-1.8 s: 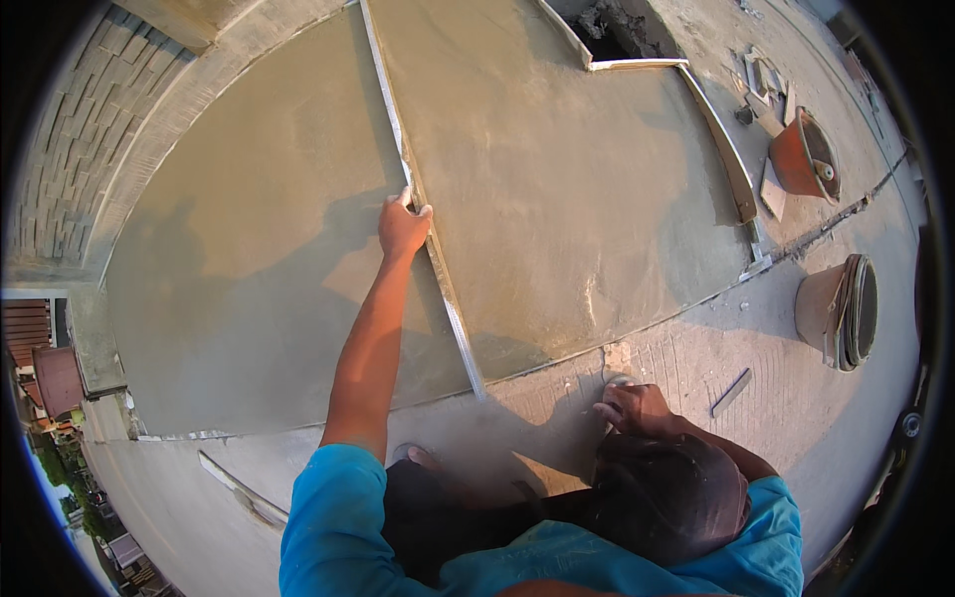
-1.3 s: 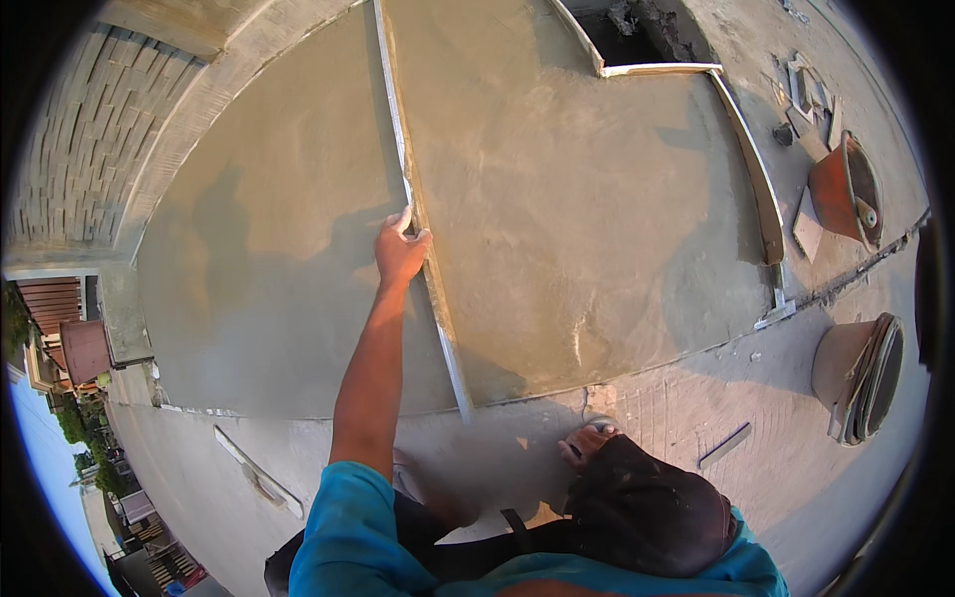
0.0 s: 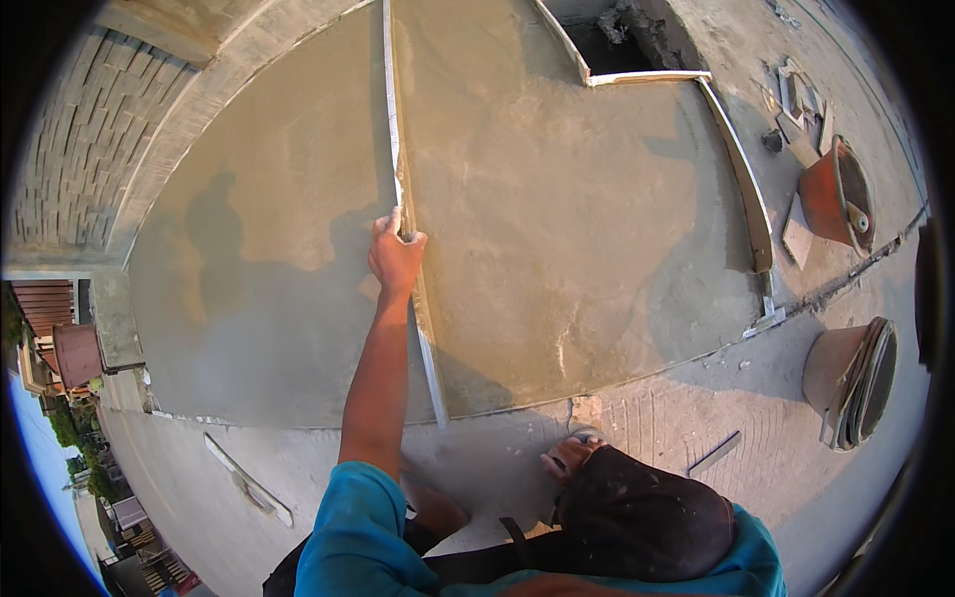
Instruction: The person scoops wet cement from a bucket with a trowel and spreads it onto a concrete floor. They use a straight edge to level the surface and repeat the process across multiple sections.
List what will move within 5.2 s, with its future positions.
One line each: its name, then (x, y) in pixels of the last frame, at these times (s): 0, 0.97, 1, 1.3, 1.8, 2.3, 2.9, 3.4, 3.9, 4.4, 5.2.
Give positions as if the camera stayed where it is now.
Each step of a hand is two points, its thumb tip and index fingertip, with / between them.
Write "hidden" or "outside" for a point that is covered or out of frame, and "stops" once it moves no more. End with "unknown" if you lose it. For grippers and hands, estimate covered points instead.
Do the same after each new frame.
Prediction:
long aluminium straight edge: (404, 206) (423, 204) (420, 198) (428, 187) (440, 186) (451, 177) (457, 172) (462, 168) (463, 183) (459, 278) (461, 281)
left hand: (415, 235)/(395, 210) (434, 234)/(417, 206) (433, 231)/(416, 203) (437, 222)/(422, 192) (446, 220)/(432, 190) (455, 211)/(441, 181) (462, 205)/(448, 175) (468, 201)/(453, 170) (473, 199)/(456, 170) (468, 187)/(450, 163) (467, 186)/(460, 164)
right hand: (548, 462)/(554, 457) (546, 470)/(555, 466) (544, 469)/(553, 466) (544, 462)/(551, 460) (544, 465)/(549, 463) (542, 466)/(552, 464) (542, 467)/(551, 468) (543, 467)/(553, 464) (545, 468)/(552, 463) (538, 466)/(546, 459) (508, 450)/(510, 444)

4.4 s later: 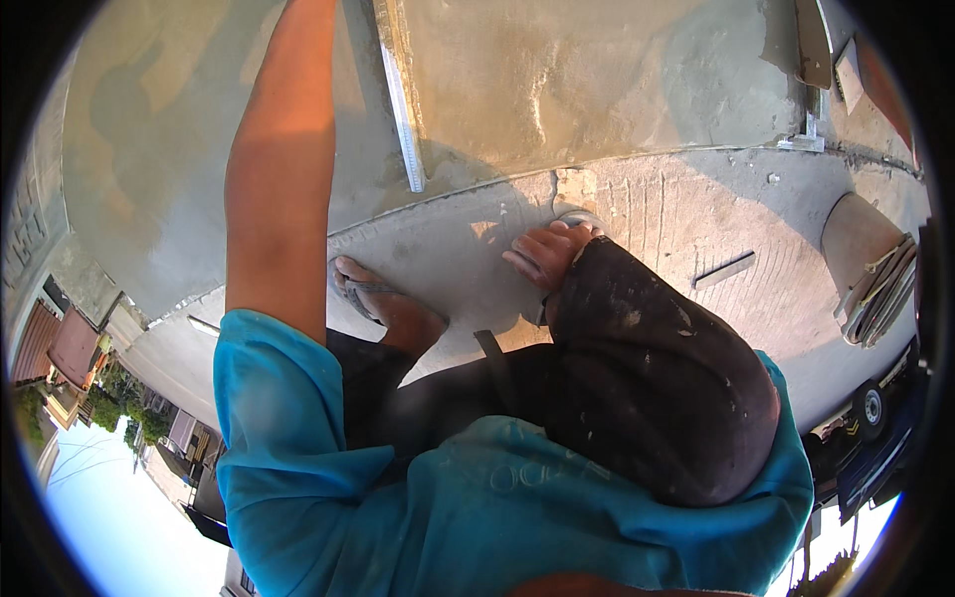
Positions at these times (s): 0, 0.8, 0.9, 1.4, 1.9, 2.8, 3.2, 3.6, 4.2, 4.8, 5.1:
long aluminium straight edge: (389, 30) (391, 33) (386, 34) (366, 21) (392, 8) outside outside outside outside outside outside
right hand: (521, 258)/(530, 249) (482, 240)/(483, 233) (482, 244)/(484, 237) (471, 239)/(478, 227) (462, 238)/(482, 219) (451, 213)/(474, 217) (478, 207)/(499, 203) (508, 201)/(528, 195) (538, 196)/(552, 194) (541, 186)/(557, 186) (550, 187)/(564, 188)

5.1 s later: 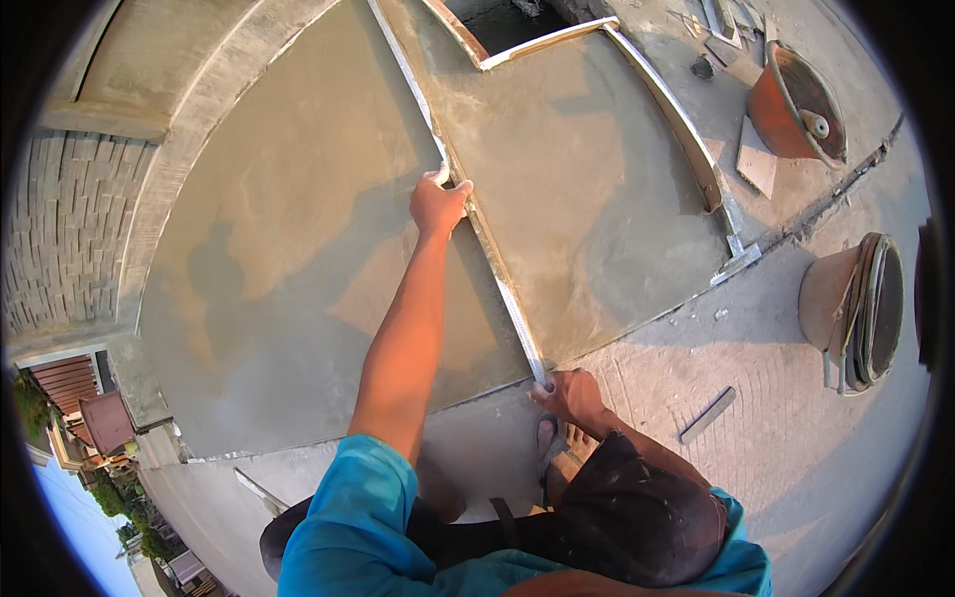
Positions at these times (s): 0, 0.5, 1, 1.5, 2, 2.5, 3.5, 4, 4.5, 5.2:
long aluminium straight edge: (448, 160) (453, 155) (461, 155) (471, 155) (477, 158) (489, 155) (411, 181) (396, 201) (336, 230) (339, 241)
left hand: (469, 183)/(446, 167) (474, 180)/(450, 162) (482, 180)/(459, 162) (490, 180)/(466, 160) (497, 181)/(472, 161) (511, 176)/(484, 155) (435, 206)/(408, 183) (418, 224)/(392, 203) (362, 252)/(338, 236) (356, 255)/(335, 239)
right hand: (534, 392)/(550, 392) (536, 387)/(554, 392) (540, 388)/(556, 390) (546, 386)/(564, 390) (551, 386)/(569, 390) (571, 382)/(588, 384) (505, 410)/(524, 401) (490, 416)/(508, 409) (452, 426)/(473, 423) (445, 428)/(466, 425)

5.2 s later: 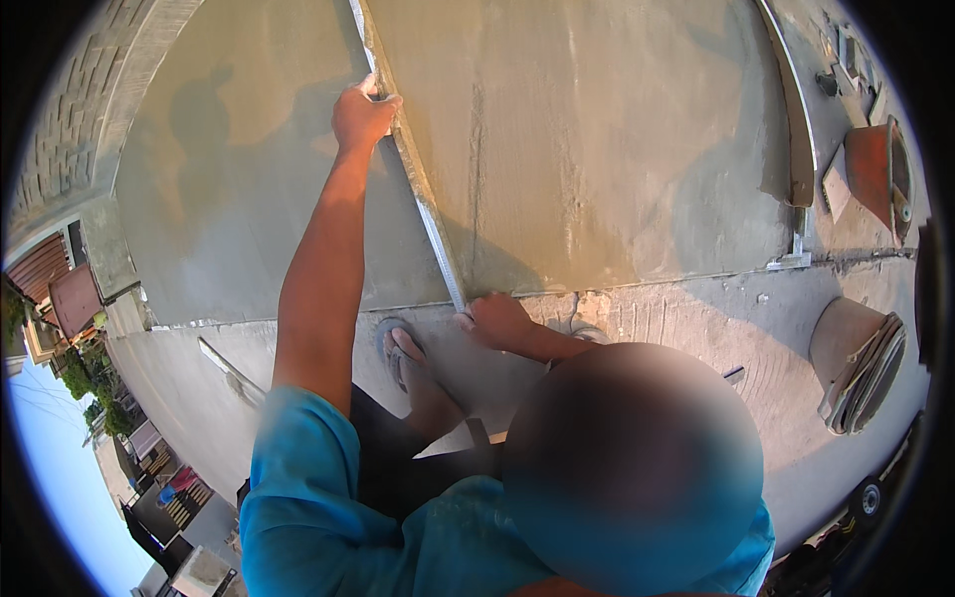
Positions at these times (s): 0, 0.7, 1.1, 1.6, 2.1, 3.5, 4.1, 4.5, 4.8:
long aluminium straight edge: (384, 81) (420, 56) (447, 51) (459, 42) (469, 49) (548, 27) (555, 21) (583, 26) (587, 30)
left hand: (399, 101)/(375, 79) (436, 89)/(410, 67) (455, 83)/(429, 62) (471, 81)/(443, 61) (480, 86)/(452, 63) (545, 63)/(519, 54) (554, 61)/(528, 33) (570, 67)/(543, 36) (582, 69)/(554, 44)
right hand: (457, 322)/(479, 323) (482, 317)/(499, 320) (497, 315)/(516, 318) (509, 313)/(527, 313) (519, 318)/(535, 318) (561, 302)/(576, 312) (570, 300)/(586, 312) (576, 304)/(591, 314) (582, 306)/(595, 318)

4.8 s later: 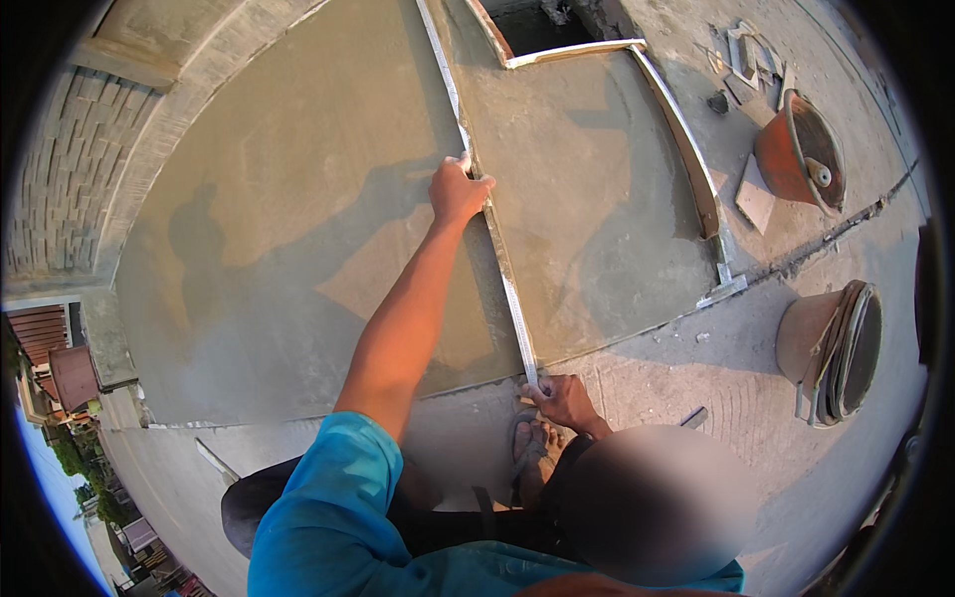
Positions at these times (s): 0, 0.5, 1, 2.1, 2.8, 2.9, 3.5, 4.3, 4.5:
long aluminium straight edge: (470, 151) (475, 150) (465, 127) stops
wooden-handled steel trowel: (818, 172) (818, 172) (818, 172) (818, 172) (816, 163) (820, 165) (860, 269) (785, 219) (757, 186)
left hand: (491, 180)/(467, 161) (497, 171)/(476, 161) (355, 237)/(354, 229) (260, 384)/(263, 385) (283, 459)/(283, 450) (284, 457)/(284, 449) (298, 433)/(300, 427) (389, 404)/(397, 408) (445, 355)/(449, 345)
right hand: (524, 388)/(542, 397) (534, 384)/(552, 393) (615, 408)/(620, 416) (697, 415)/(714, 416) (807, 154)/(816, 154) (815, 155)/(824, 156) (867, 258)/(861, 248) (767, 298)/(789, 261) (753, 316)/(779, 269)

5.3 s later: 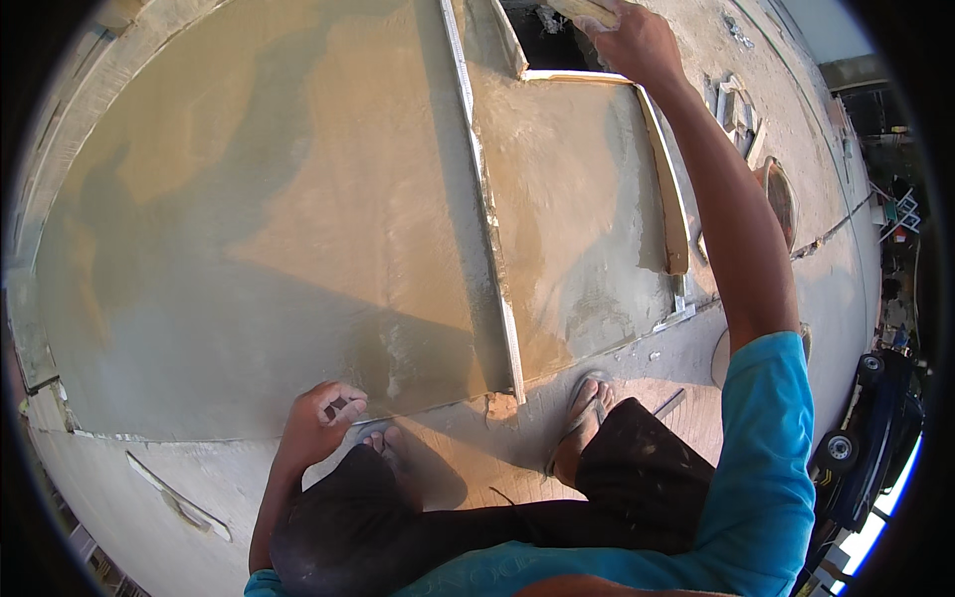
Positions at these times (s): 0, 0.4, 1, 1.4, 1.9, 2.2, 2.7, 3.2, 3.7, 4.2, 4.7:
wooden-handled steel trowel: (575, 7) hidden hidden hidden hidden hidden hidden (531, 82) (546, 112) (529, 87) (627, 150)
left hand: (364, 404)/(363, 398) (330, 457)/(330, 457) (334, 466)/(333, 464) (337, 461)/(336, 459) (338, 464)/(336, 463) (340, 458)/(340, 454) (341, 461)/(340, 457) (343, 458)/(342, 455) (347, 449)/(345, 445) (355, 440)/(353, 437) (350, 438)/(347, 435)
right hand: (595, 28)/(604, 13) outside outside outside (549, 19)/(555, 17) (535, 7)/(541, 5) (557, 35)/(563, 34) (583, 97)/(578, 89) (591, 129)/(586, 126) (559, 92)/(556, 92) (672, 221)/(673, 186)

